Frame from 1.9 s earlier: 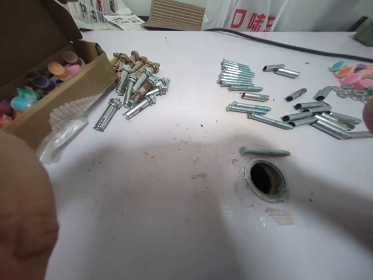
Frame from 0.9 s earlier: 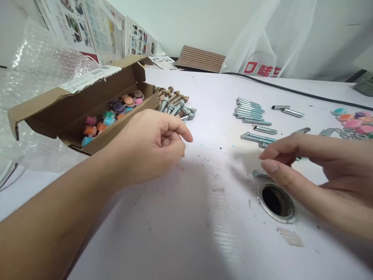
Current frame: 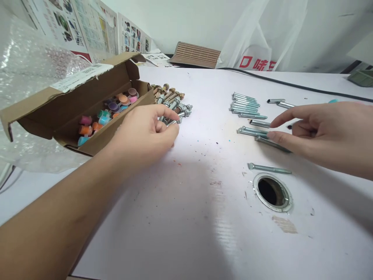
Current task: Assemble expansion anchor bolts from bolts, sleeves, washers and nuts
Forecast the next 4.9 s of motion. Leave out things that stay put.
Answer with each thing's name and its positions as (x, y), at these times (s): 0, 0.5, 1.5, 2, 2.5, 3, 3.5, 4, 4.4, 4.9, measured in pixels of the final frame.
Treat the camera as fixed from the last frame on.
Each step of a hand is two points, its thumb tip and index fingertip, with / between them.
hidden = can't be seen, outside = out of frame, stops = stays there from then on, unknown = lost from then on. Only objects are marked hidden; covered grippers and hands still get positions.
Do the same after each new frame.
silver threaded bolt: (251, 133) (251, 130) (239, 126) (208, 121) (213, 125) (211, 127) (211, 126) (212, 127) stops
silver metal sleeve: (260, 124) (260, 124) (260, 124) (260, 124) (260, 124) (260, 124) (264, 120) (251, 137) hidden (214, 127)
left hand: (179, 133)/(178, 127) (189, 148)/(192, 146) (233, 133)/(232, 139) (209, 133)/(212, 134) (206, 140)/(213, 139) (203, 142)/(208, 143) (204, 142)/(207, 143) (206, 143)/(211, 142) (206, 143)/(210, 142) (206, 144)/(206, 143)
right hand: (272, 138)/(276, 134) (256, 140)/(262, 138) (249, 112)/(252, 98) (278, 122)/(278, 118) (273, 115)/(276, 110) (271, 118)/(269, 118) (269, 120)/(271, 123) (254, 117)/(246, 137) (238, 106)/(227, 111) (210, 125)/(207, 126)

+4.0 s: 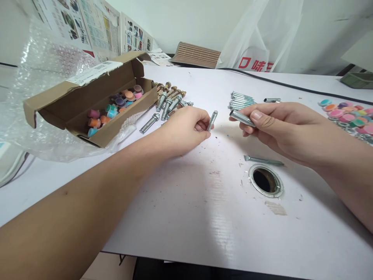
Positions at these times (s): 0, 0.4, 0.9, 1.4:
silver metal sleeve: (242, 118) (241, 100) (214, 112) (214, 116)
right hand: (249, 111)/(242, 131) (236, 101)/(225, 106) (210, 118)/(207, 119) (210, 121)/(208, 119)

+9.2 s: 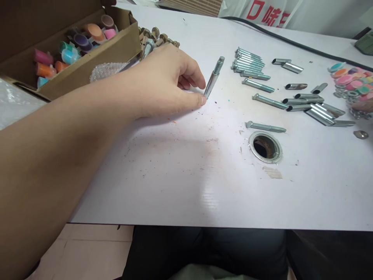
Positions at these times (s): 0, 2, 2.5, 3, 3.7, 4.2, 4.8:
silver threaded bolt: (213, 79) (214, 78) (205, 77) (203, 78) stops
silver metal sleeve: (210, 85) (211, 84) (204, 83) stops
flat metal washer: hidden hidden hidden hidden (235, 58) (224, 78) (204, 55)
small spring washer: hidden hidden hidden hidden (225, 72) (213, 89) (211, 92)
silver hex nut: hidden hidden (226, 102) (218, 98) stops
left hand: (209, 100)/(203, 92) (213, 101)/(208, 102) (203, 102)/(189, 104) (204, 102)/(187, 101) (204, 103)/(195, 106) stops

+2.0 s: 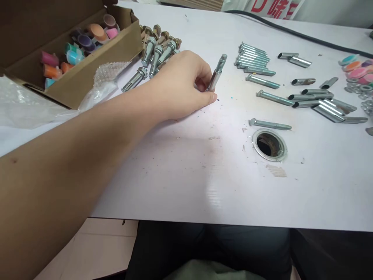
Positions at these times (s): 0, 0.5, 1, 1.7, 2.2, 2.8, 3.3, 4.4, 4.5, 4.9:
silver threaded bolt: (217, 75) (208, 74) (206, 75) (206, 76) (206, 74) (205, 76) (207, 78) (205, 78) stops
silver metal sleeve: (214, 81) (206, 80) (204, 81) stops
flat metal washer: hidden hidden hidden (238, 53) (227, 74) (206, 51) (210, 59) (207, 73) stops
small spring washer: hidden hidden hidden (227, 68) (215, 86) (214, 89) stops
silver hex nut: hidden (229, 99) (221, 95) stops
left hand: (216, 98)/(210, 100) (206, 100)/(191, 102) (206, 100)/(189, 99) (207, 100)/(197, 104) (206, 100)/(196, 103) (205, 99)/(197, 103) (204, 100)/(192, 102) stops

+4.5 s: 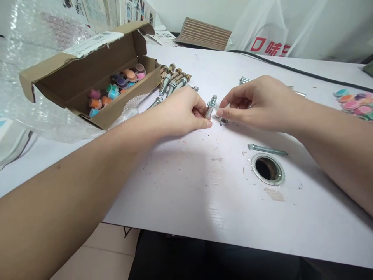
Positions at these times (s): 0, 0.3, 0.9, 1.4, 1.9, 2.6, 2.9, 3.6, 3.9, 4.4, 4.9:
flat metal washer: (212, 104) (210, 105) (211, 105) (213, 104) (212, 105) (216, 103) (219, 98) (220, 102) (219, 108) stops
small spring washer: (217, 115) (216, 115) (211, 98) (213, 102) (213, 103) (217, 101) (220, 96) (221, 101) (221, 108) (220, 110) (221, 111)
silver hex nut: (224, 121) (224, 121) (224, 121) (224, 121) (223, 123) (222, 91) (224, 92) (228, 99) (227, 108) (224, 111) (225, 111)
left hand: (210, 127)/(198, 128) (209, 127)/(199, 128) (208, 129)/(203, 128) (209, 129)/(205, 128) (210, 129)/(204, 128) (211, 128)/(199, 130) (208, 119)/(199, 125) (205, 113)/(197, 119) (200, 118)/(200, 119) (201, 121)/(199, 120) (203, 121)/(200, 120)
right hand: (218, 116)/(221, 117) (218, 118)/(219, 119) (209, 98)/(223, 109) (225, 90)/(237, 101) (224, 125)/(231, 121) (224, 97)/(220, 90) (223, 100)/(221, 90) (226, 102)/(225, 102) (224, 106)/(225, 108) (221, 111)/(227, 112) unknown

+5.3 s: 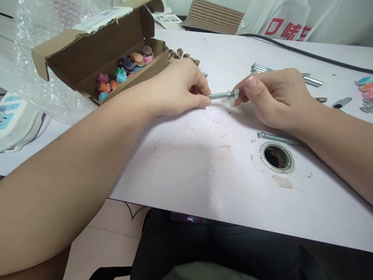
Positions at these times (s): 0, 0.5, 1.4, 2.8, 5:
silver threaded bolt: (221, 96) (220, 97) (221, 98) (222, 98) (186, 73)
silver metal sleeve: (218, 96) (217, 97) (219, 98) (218, 98) (183, 75)
left hand: (209, 105)/(206, 106) (211, 106)/(207, 106) (213, 108)/(209, 106) (211, 105)/(207, 105) (192, 83)/(182, 79)
right hand: (239, 86)/(237, 103) (229, 100)/(234, 101) (233, 95)/(234, 99) (240, 88)/(233, 96) unknown

